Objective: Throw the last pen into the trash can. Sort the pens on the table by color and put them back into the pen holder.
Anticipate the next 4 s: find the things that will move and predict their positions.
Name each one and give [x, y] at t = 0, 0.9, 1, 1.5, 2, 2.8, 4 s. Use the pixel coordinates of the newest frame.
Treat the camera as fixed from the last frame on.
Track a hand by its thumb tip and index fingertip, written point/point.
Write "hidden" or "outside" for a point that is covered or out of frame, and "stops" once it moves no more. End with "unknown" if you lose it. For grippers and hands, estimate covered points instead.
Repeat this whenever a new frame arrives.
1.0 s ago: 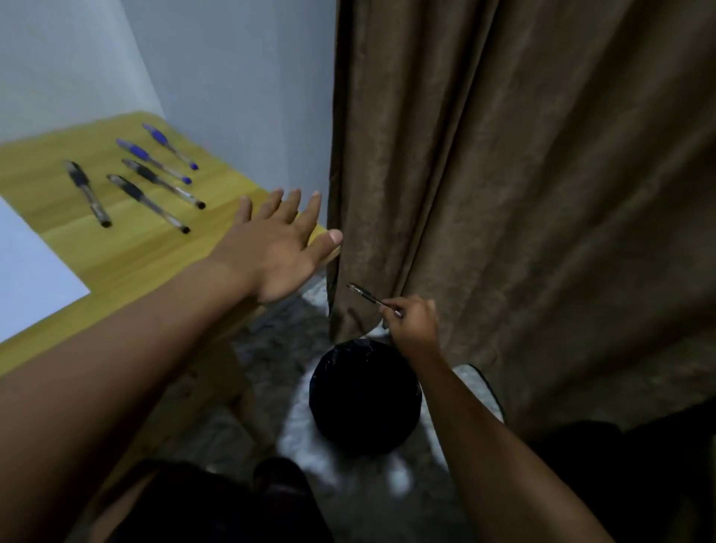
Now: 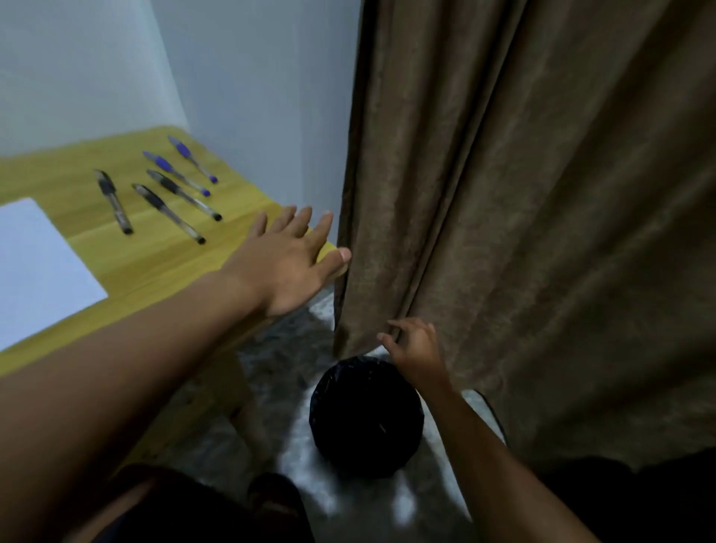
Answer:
bunch of three black pens: [157, 204] [157, 204] [157, 204] [142, 190] [149, 194] [116, 196] hidden
pair of blue pens: [186, 167] [186, 167] [186, 167] [186, 167] [190, 170] [204, 169] outside
left hand: [346, 250]/[330, 210] [185, 171]/[129, 157] [199, 178]/[139, 171] [174, 192]/[137, 187] [179, 177]/[120, 177] [171, 194]/[142, 188] outside
right hand: [379, 336]/[387, 329] [221, 152]/[235, 135] [211, 152]/[224, 137] [168, 160]/[182, 145] [174, 172]/[187, 167] [199, 177]/[203, 166] outside

